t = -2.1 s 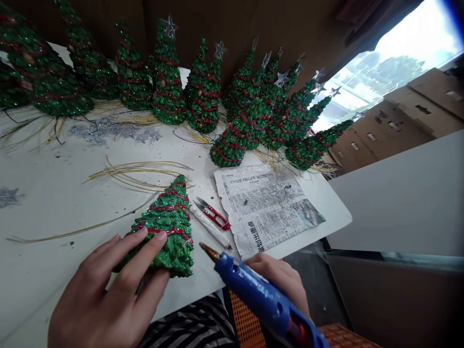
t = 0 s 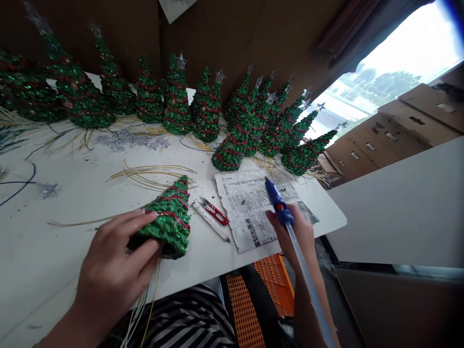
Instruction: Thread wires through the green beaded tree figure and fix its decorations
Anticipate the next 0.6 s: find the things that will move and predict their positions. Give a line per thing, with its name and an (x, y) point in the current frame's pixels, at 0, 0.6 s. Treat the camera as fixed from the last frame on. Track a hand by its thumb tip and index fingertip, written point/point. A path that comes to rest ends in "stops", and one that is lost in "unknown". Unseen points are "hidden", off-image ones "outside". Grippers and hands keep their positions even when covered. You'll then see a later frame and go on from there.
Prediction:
green glittery tree figure with red garland: (167, 218) (152, 226)
blue hot glue gun: (278, 203) (281, 213)
left hand: (152, 235)/(157, 246) (132, 243)/(136, 242)
right hand: (265, 212)/(273, 213) (222, 226)/(229, 206)

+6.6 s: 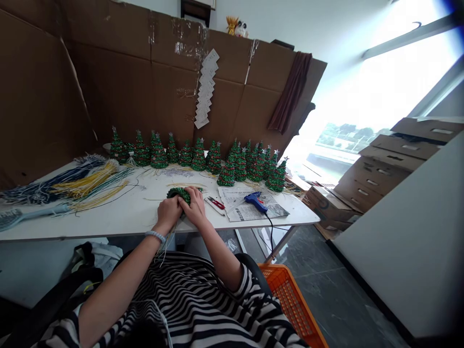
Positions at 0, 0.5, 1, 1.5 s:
left hand: (185, 204)/(180, 198) (184, 205)/(180, 201) (181, 208)/(177, 209) (170, 194)/(172, 197)

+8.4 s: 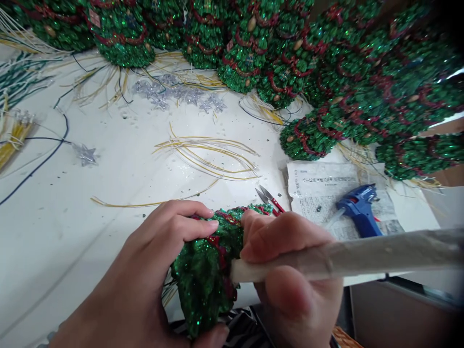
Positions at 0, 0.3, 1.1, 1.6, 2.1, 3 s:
left hand: (222, 314)/(221, 232) (218, 311)/(218, 236) (218, 306)/(217, 233) (219, 309)/(218, 233) (221, 311)/(217, 233) (213, 297)/(213, 228)

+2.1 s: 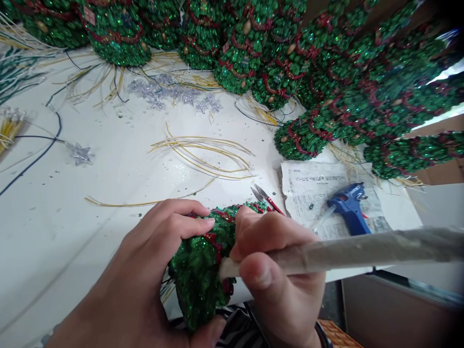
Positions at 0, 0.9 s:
left hand: (217, 306)/(214, 230) (210, 293)/(210, 226)

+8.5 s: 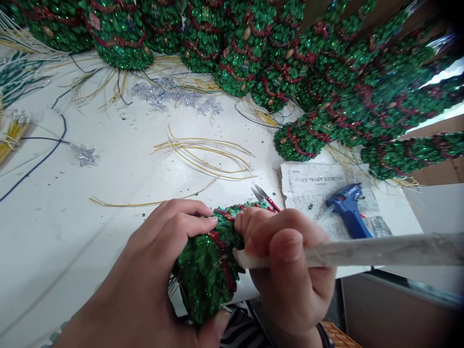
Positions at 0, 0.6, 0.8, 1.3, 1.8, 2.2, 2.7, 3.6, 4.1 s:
right hand: (297, 243)/(254, 270) (283, 255)/(240, 278) (282, 266)/(242, 287) (278, 267)/(240, 285) unknown

